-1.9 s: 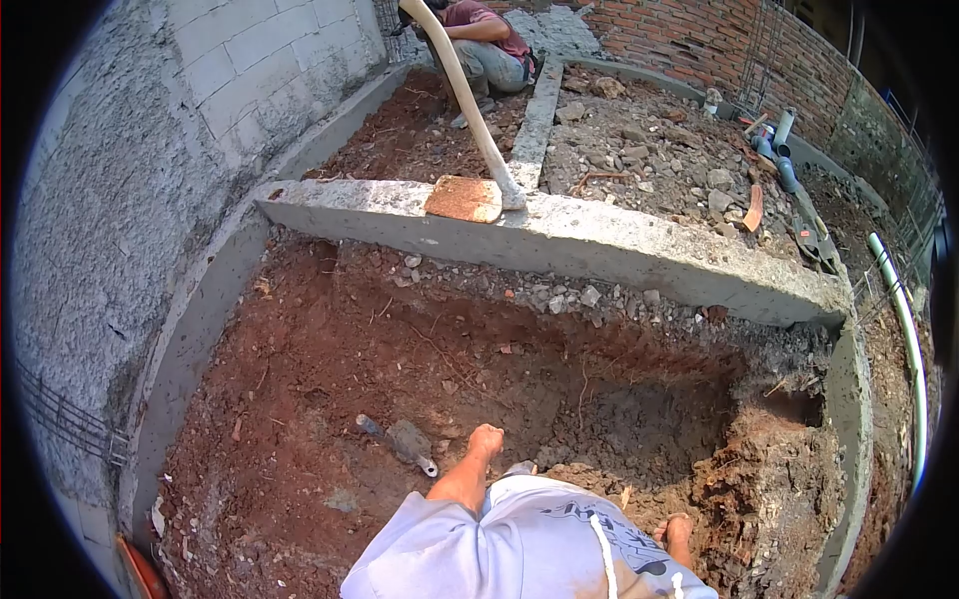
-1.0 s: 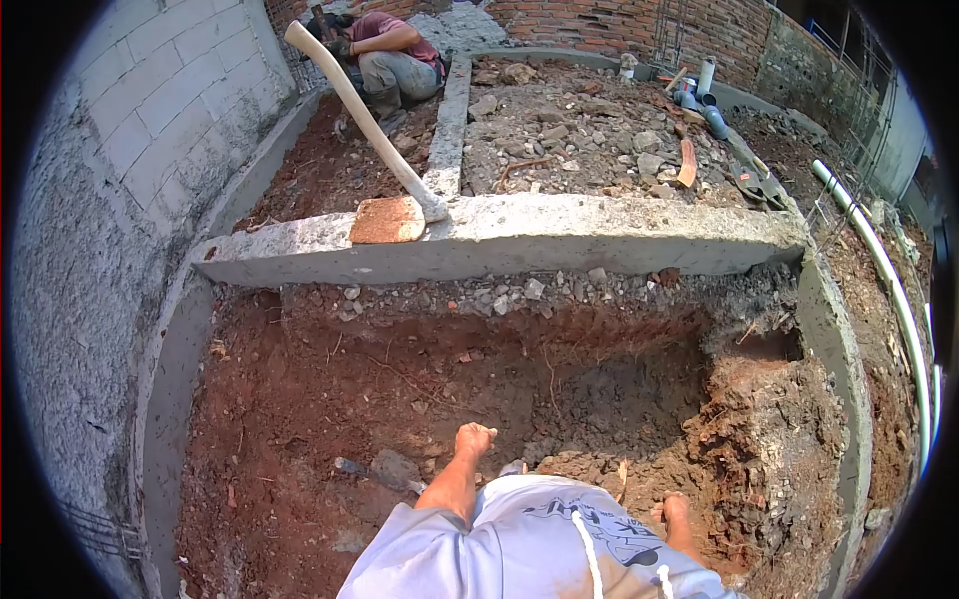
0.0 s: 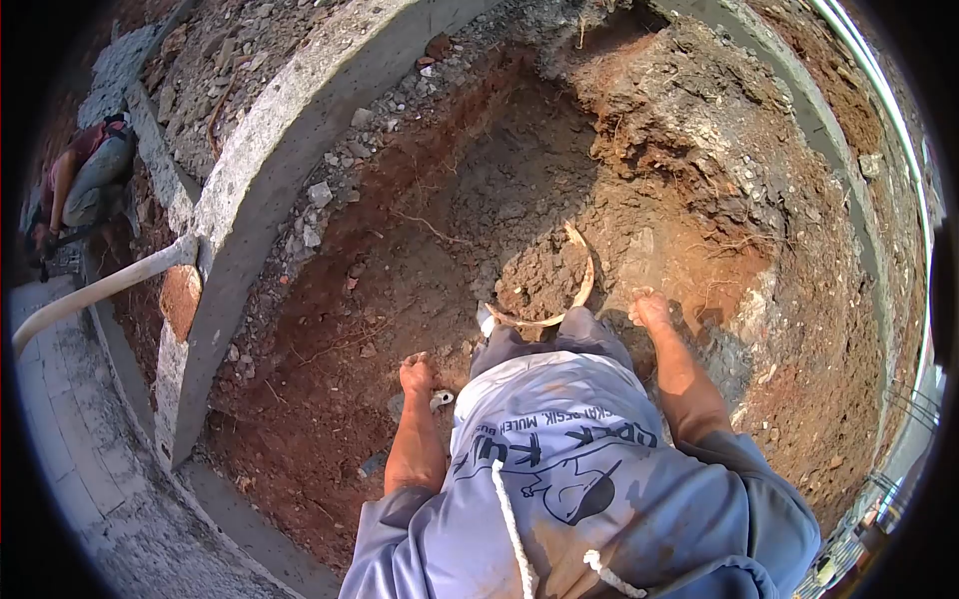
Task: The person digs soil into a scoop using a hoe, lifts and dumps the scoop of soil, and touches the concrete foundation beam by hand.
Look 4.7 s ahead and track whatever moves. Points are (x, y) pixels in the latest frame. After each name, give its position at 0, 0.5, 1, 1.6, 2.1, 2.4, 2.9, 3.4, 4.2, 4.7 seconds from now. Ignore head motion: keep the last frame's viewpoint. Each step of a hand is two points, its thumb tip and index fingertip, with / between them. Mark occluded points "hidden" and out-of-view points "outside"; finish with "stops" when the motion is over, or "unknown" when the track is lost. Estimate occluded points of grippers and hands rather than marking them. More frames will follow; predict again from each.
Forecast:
orange soil scoop: (541, 279) (541, 279) (539, 271) (531, 272) (536, 283) (535, 281) (531, 273) (654, 255) (853, 423) hidden
left hand: (425, 352)/(424, 352) (457, 284)/(456, 290) (466, 281)/(461, 291) (483, 284)/(479, 294) (470, 287)/(481, 291) (473, 278)/(485, 282) (471, 270)/(481, 276) (642, 192)/(644, 202) (734, 214)/(719, 207) (484, 310)/(466, 317)
right hand: (635, 292)/(634, 295) (622, 302)/(624, 307) (580, 233)/(590, 239) (579, 231)/(587, 242) (577, 231)/(582, 244) (571, 236)/(580, 256) (578, 244)/(576, 261) (739, 295)/(718, 301) (841, 435)/(834, 441) (751, 217)/(748, 224)

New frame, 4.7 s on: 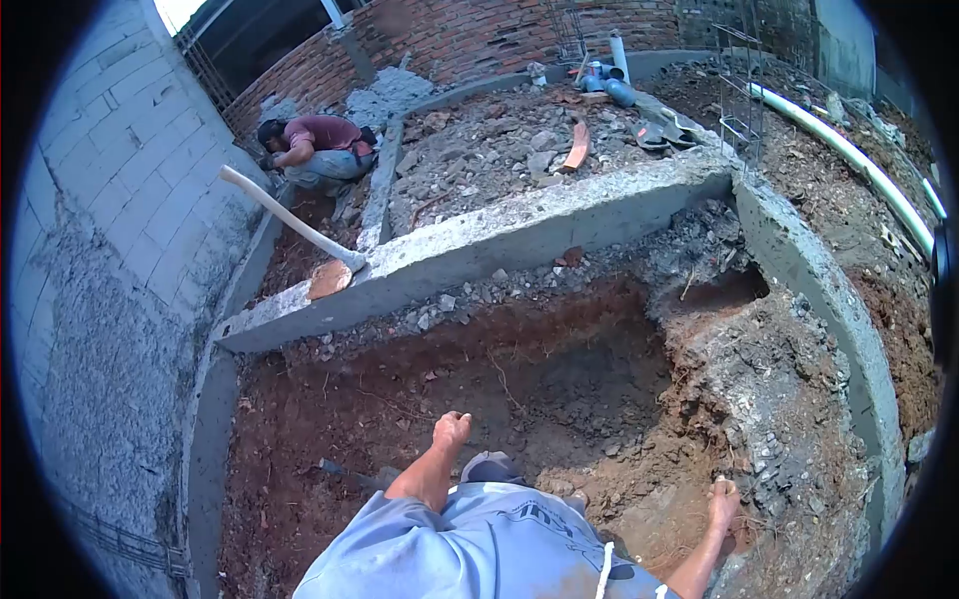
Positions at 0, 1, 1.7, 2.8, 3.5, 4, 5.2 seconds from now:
left hand: (469, 415)/(461, 416) (376, 371)/(387, 379) (341, 317)/(356, 326) (377, 268)/(378, 300) (375, 266)/(375, 297) stops
right hand: (721, 478)/(716, 486) (524, 319)/(531, 326) (416, 238)/(433, 224) (419, 240)/(435, 225) (375, 240)/(374, 228) stops

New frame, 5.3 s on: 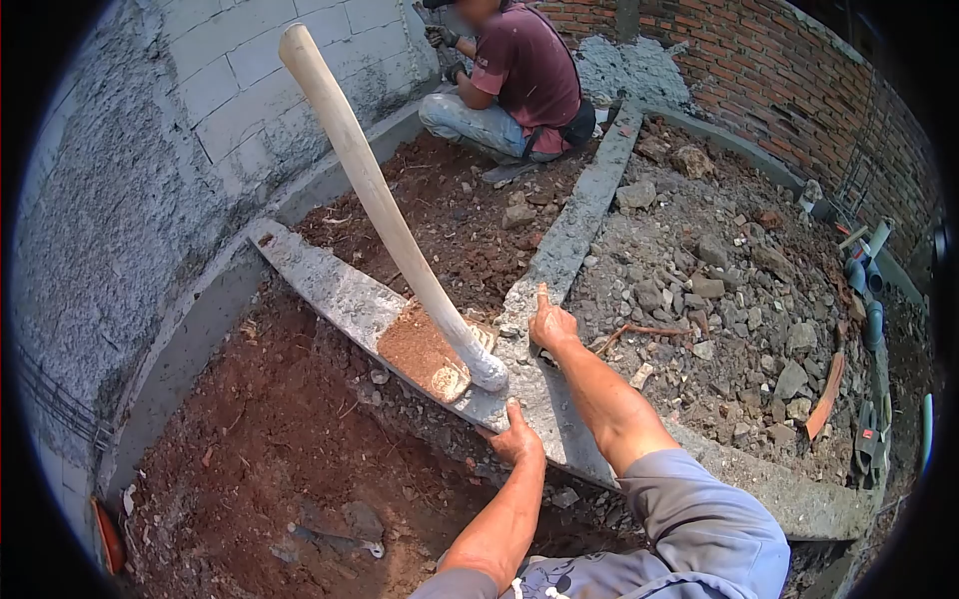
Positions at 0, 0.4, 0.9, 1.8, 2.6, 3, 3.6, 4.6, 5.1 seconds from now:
right hand: (537, 319)/(549, 284) (534, 319)/(550, 282) (532, 318)/(548, 284) (528, 313)/(537, 294) (537, 315)/(536, 279) (537, 312)/(535, 281) (589, 317)/(609, 294) (646, 419)/(659, 408) (647, 419)/(657, 411)

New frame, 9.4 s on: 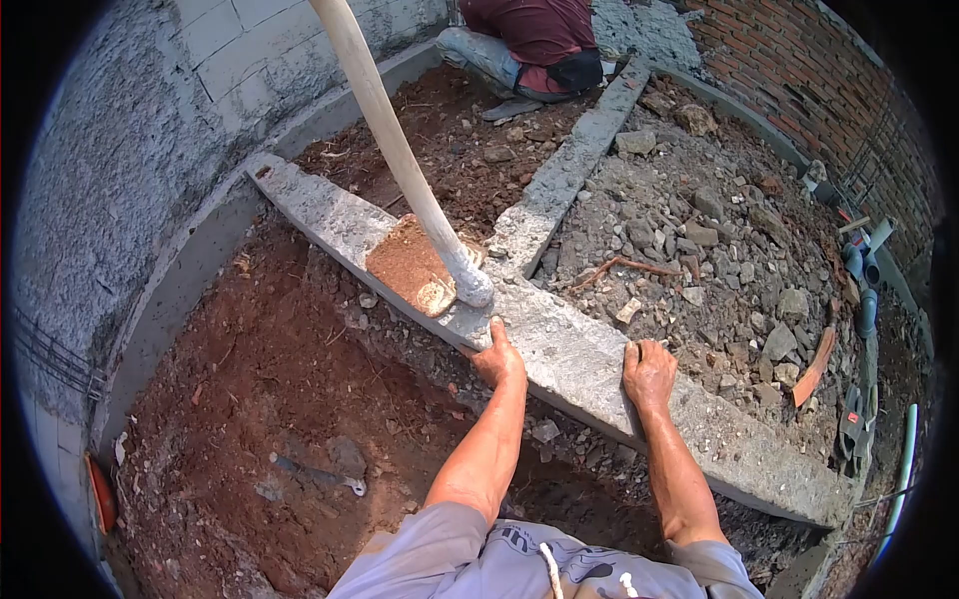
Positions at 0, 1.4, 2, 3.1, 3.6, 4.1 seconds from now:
left hand: (498, 321)/(466, 345) (497, 320)/(472, 340) (501, 321)/(479, 341) (380, 598)/outside outside outside
right hand: (632, 348)/(641, 347) (633, 347)/(642, 352) (633, 347)/(643, 351) (541, 456)/(559, 430) (531, 548)/(546, 535) (527, 561)/(541, 547)

